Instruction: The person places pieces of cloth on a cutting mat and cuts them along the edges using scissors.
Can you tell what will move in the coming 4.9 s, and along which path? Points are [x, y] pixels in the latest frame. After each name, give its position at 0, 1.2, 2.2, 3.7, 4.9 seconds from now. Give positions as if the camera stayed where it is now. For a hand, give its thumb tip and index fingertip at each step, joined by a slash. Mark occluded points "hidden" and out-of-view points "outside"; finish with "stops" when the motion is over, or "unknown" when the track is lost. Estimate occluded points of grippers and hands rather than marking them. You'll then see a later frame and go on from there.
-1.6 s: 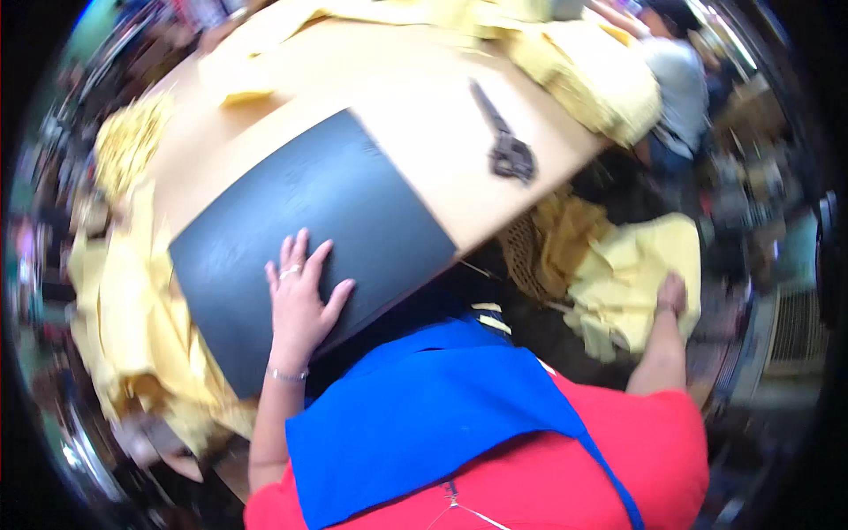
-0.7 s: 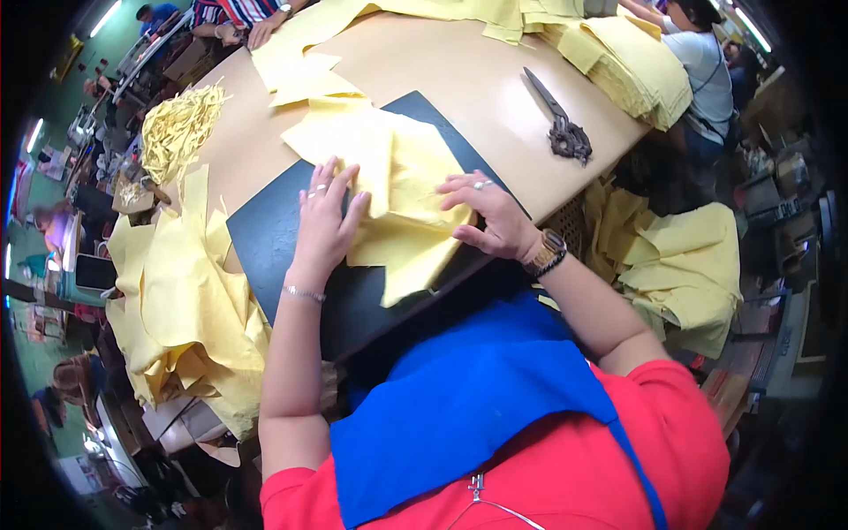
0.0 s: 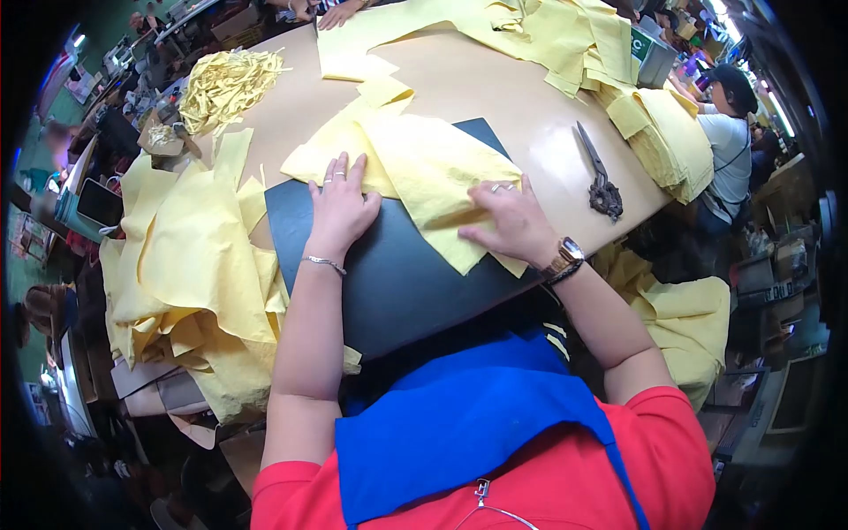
yellow cloth piece with two straps: [417, 172] outside [387, 206] hidden [355, 189]
large scissors with wrapped handles: [599, 179] [599, 179] [600, 178] [504, 268] [505, 257]
left hand: [368, 191]/[361, 156] outside [460, 222]/[438, 168] unknown
right hand: [469, 227]/[475, 198] outside [603, 197]/[612, 188] [524, 283]/[509, 306] [518, 267]/[511, 291]

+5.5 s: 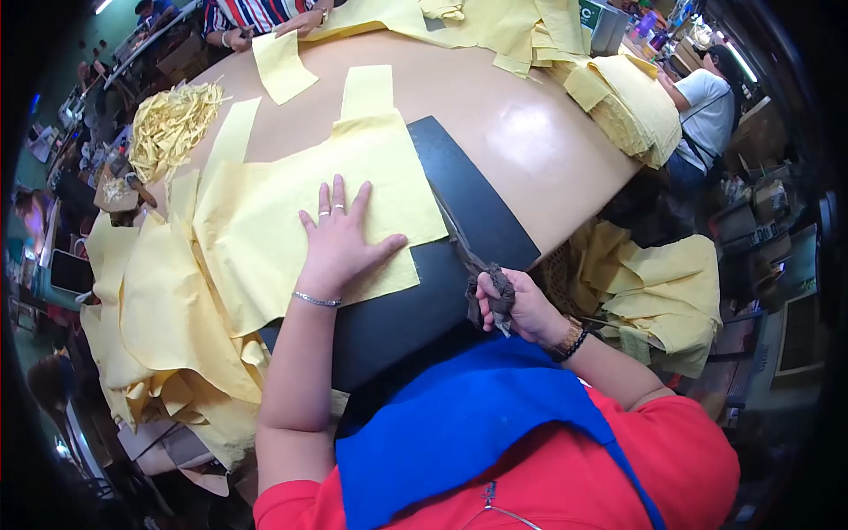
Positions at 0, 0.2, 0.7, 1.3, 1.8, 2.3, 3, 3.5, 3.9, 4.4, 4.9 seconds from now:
yellow cloth piece with two straps: [315, 219] [321, 224] [322, 221] [324, 223] [330, 227] [330, 228] [332, 232] [333, 236] [337, 234] [254, 237] [261, 242]
large scissors with wrapped handles: [473, 262] [470, 253] [473, 254] [474, 243] [474, 232] [474, 222] [473, 211] [468, 200] [491, 175] [532, 240] [534, 279]
right hand: [483, 273]/[482, 295] [484, 260]/[480, 288] [483, 265]/[483, 287] [482, 249]/[482, 273] [482, 238]/[483, 261] [479, 227]/[480, 252] [475, 209]/[474, 235] [469, 197]/[469, 222] [491, 181]/[485, 196] [550, 248]/[538, 271] [571, 293]/[539, 321]

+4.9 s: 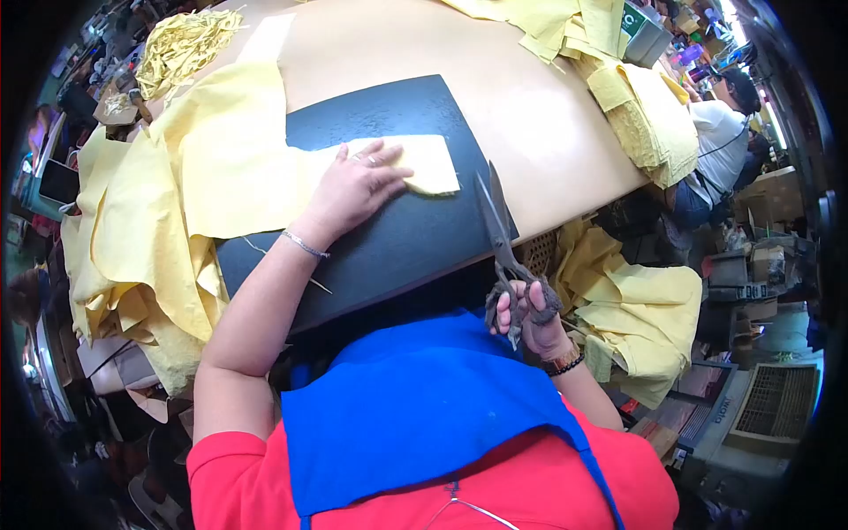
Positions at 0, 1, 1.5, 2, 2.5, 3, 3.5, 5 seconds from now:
yellow cloth piece with two straps: [236, 166] [238, 166] [239, 166] [239, 167] [239, 167] [240, 166] [241, 166] [233, 141]
large scissors with wrapped handles: [505, 258] [479, 263] [481, 256] [480, 250] [477, 245] [475, 240] [497, 234] [451, 292]
right hand: [541, 282]/[501, 304] [485, 288]/[483, 304] [486, 280]/[483, 297] [484, 273]/[480, 289] [478, 266]/[474, 283] [479, 259]/[474, 276] [513, 250]/[489, 268] [505, 318]/[489, 332]

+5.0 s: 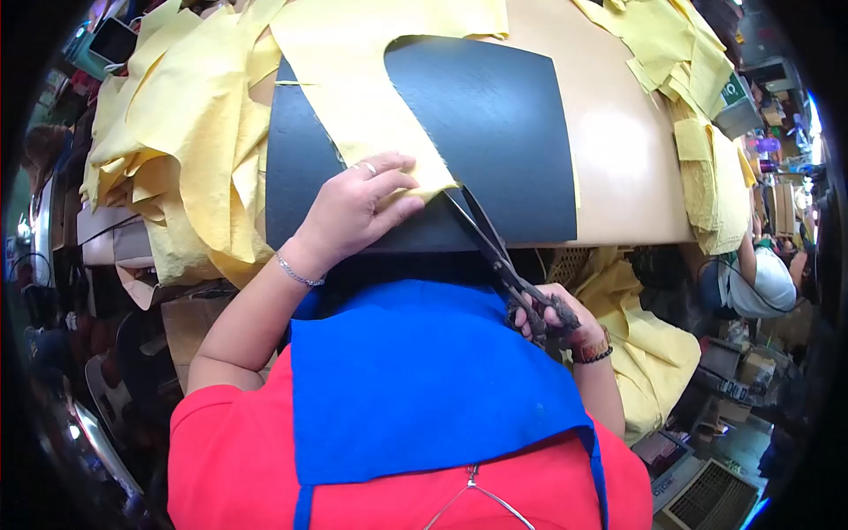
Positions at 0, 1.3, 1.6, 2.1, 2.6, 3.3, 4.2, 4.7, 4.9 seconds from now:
yellow cloth piece with two straps: [338, 33] [344, 39] [342, 33] [372, 32] [366, 23] stops
large scissors with wrapped handles: [504, 269] [505, 259] [501, 254] [491, 248] [495, 256] stops
left hand: [413, 204]/[407, 189] [420, 217]/[414, 194] [420, 219]/[415, 194] [398, 199]/[377, 130] outside/[329, 508] [432, 511]/[498, 466] [395, 493]/[484, 450] [345, 493]/[448, 439] [360, 481]/[474, 406]
right hand: [550, 314]/[522, 321] [521, 304]/[523, 309] [514, 293]/[517, 300] [508, 289]/[509, 295] [508, 298]/[509, 305] [509, 300]/[506, 305] [510, 302]/[505, 305] [501, 301]/[498, 302] [498, 298]/[500, 302]

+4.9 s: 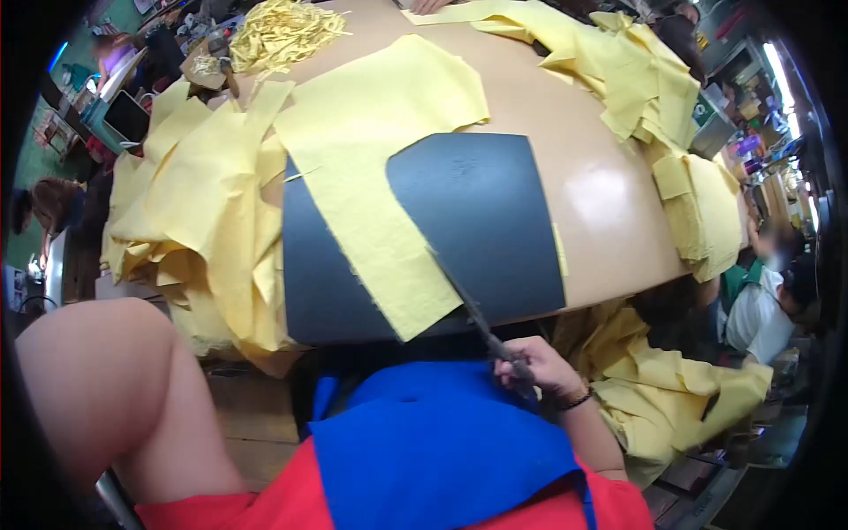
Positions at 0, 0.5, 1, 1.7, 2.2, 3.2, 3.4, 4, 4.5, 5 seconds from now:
yellow cloth piece with two straps: [364, 119] [364, 119] [362, 131] [377, 135] [377, 145] [384, 152] [384, 153] [387, 157] [389, 160] [385, 165]
large scissors with wrapped handles: [486, 334] [486, 332] [480, 326] [479, 324] [474, 315] stops
left hand: [379, 510]/[453, 453] [414, 286]/[423, 198] [424, 336]/[426, 284] [401, 291]/[375, 225] [411, 305]/[380, 238] [419, 325]/[393, 256] unknown
right hand: [496, 370]/[499, 372] [499, 367]/[501, 373] [494, 361]/[497, 368] [489, 356]/[490, 364] [488, 351]/[490, 358] [485, 341]/[486, 349] [487, 348]/[491, 357] [486, 346]/[486, 352] [483, 344]/[481, 352] [483, 344]/[487, 356]

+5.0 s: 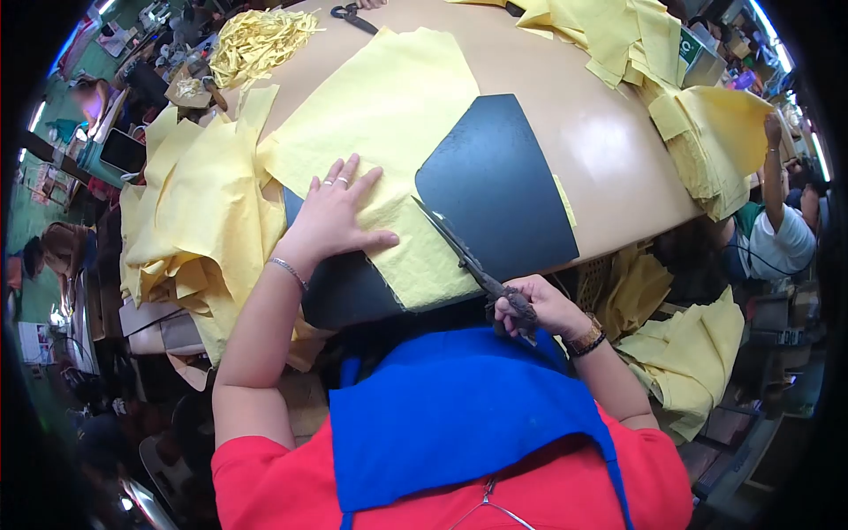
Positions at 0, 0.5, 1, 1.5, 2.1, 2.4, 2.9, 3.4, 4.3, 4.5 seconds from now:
yellow cloth piece with two straps: [374, 143] [376, 147] [378, 151] [376, 153] [375, 157] [372, 162] [368, 169] [375, 176] [380, 194] [380, 196]
large scissors with wrapped handles: [480, 274] [480, 275] [480, 271] [480, 273] [483, 269] [493, 274] [493, 274] [500, 276] stops
right hand: [496, 302]/[501, 315] [497, 301]/[501, 317] [500, 302]/[502, 313] [498, 298]/[502, 313] [504, 296]/[503, 312] [513, 300]/[511, 317] [510, 299]/[507, 314] [515, 303]/[513, 318] [506, 296]/[503, 310] [509, 305]/[507, 319]

